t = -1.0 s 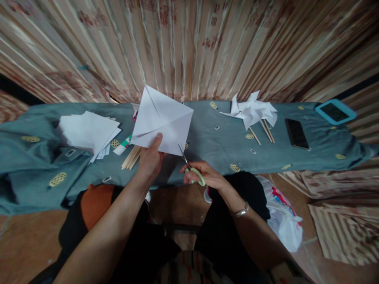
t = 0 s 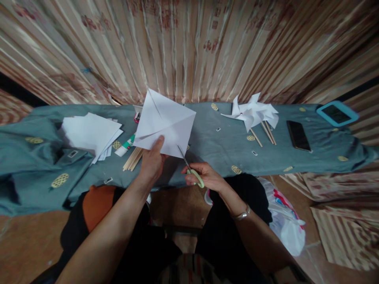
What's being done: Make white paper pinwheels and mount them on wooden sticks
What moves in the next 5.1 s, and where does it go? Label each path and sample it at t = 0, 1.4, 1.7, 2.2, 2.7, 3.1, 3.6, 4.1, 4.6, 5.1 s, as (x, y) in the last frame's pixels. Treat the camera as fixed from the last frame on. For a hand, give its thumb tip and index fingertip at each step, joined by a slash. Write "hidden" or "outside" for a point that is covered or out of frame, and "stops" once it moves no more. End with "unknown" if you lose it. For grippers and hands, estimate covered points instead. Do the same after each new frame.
white paper square with diagonal slits: (165, 126) (163, 126) (163, 125) (174, 131) (174, 131) (173, 131) (176, 134) stops
left hand: (165, 135)/(159, 128) (163, 134)/(158, 129) (172, 139)/(162, 128) (180, 147)/(173, 138) (181, 148)/(175, 143) (180, 148)/(174, 141) (182, 150)/(177, 143) stops

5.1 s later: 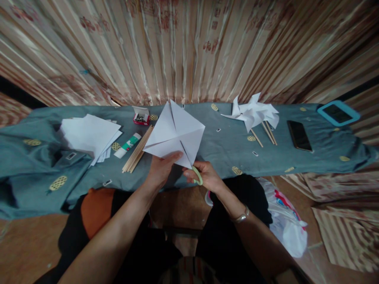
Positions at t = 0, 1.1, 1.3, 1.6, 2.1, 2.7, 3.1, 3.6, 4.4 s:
white paper square with diagonal slits: (176, 135) (151, 124) (162, 128) (179, 141) (189, 150) (189, 136) (172, 134) (167, 128) (170, 130)
scissors with light green handles: (191, 166) (194, 171) (213, 150) (228, 141) (223, 144) (219, 144) (209, 150) (196, 170) (196, 169)
left hand: (183, 152)/(177, 147) (165, 138)/(157, 137) (169, 144)/(163, 139) (179, 157)/(175, 149) (184, 159)/(184, 157) (195, 164)/(188, 152) (178, 146)/(173, 141) (173, 141)/(167, 136) (176, 145)/(169, 139)
right hand: (182, 175)/(183, 175) (187, 180)/(187, 178) (202, 153)/(202, 151) (214, 143)/(218, 138) (208, 151)/(212, 145) (204, 145)/(210, 145) (198, 153)/(199, 153) (190, 181)/(189, 179) (190, 180)/(188, 178)

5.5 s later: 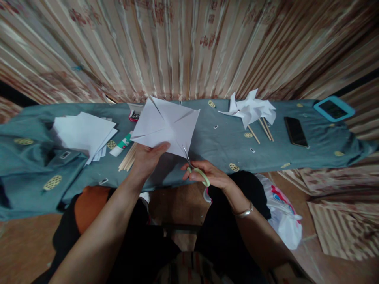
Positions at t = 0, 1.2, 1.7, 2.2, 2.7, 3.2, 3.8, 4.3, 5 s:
white paper square with diagonal slits: (167, 128) (165, 127) (164, 127) (165, 127) (166, 127) (172, 133) (171, 133) (176, 136) (175, 137)
left hand: (171, 142)/(164, 132) (171, 141)/(163, 130) (171, 141)/(164, 133) (172, 141)/(164, 134) (174, 142)/(164, 134) (177, 148)/(171, 136) (176, 148)/(170, 137) (179, 152)/(174, 140) (179, 152)/(174, 142)

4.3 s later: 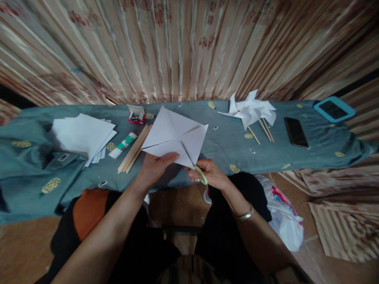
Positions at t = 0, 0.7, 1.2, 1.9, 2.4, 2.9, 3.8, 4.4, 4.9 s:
scissors with light green handles: (194, 165) (194, 165) (193, 168) (219, 153) (219, 139) (222, 142) stops
left hand: (179, 154)/(174, 142) (179, 154)/(174, 144) (177, 152)/(173, 143) (178, 150)/(173, 146) (164, 151)/(155, 131) (174, 160)/(182, 152) stops
right hand: (185, 178)/(187, 176) (185, 179)/(189, 175) (185, 183)/(187, 178) (217, 159)/(221, 151) (219, 146)/(224, 144) (184, 157)/(178, 158) (192, 167)/(183, 168) (197, 135)/(197, 128) (190, 139)/(192, 127)

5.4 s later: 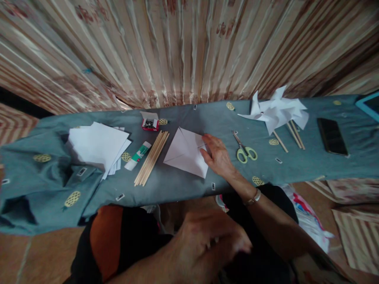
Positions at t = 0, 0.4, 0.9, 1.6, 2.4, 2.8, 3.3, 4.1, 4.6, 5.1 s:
left hand: (222, 252)/(244, 256) (188, 177)/(189, 164) (189, 174)/(186, 159) (172, 178)/(170, 164) (174, 173)/(170, 162) (172, 173)/(168, 164) (169, 170)/(166, 157) (192, 169)/(196, 156) stops
right hand: (202, 150)/(200, 138) (192, 163)/(184, 152) (192, 162)/(184, 153) (192, 163)/(184, 153) (192, 163)/(184, 153) (192, 163)/(184, 153) (192, 163)/(184, 153) (202, 155)/(194, 145) (203, 155)/(195, 146) (204, 151)/(197, 143)

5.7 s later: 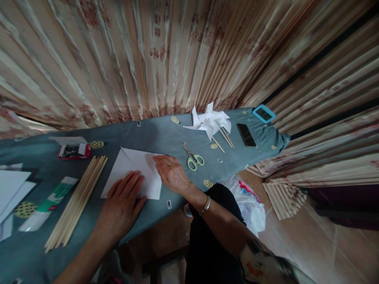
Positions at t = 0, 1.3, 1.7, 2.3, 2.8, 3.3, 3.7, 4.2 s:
left hand: (144, 196)/(145, 179) (145, 196)/(144, 180) (144, 197)/(145, 179) (144, 197)/(145, 180) (144, 197)/(145, 181) (145, 197)/(144, 178) (51, 194)/(65, 186) (57, 210)/(49, 201)
right hand: (157, 167)/(150, 159) (146, 171)/(137, 163) (137, 166)/(128, 158) (135, 164)/(124, 155) (133, 160)/(122, 152) (141, 158)/(132, 144) (156, 164)/(153, 150) (156, 161)/(154, 148)

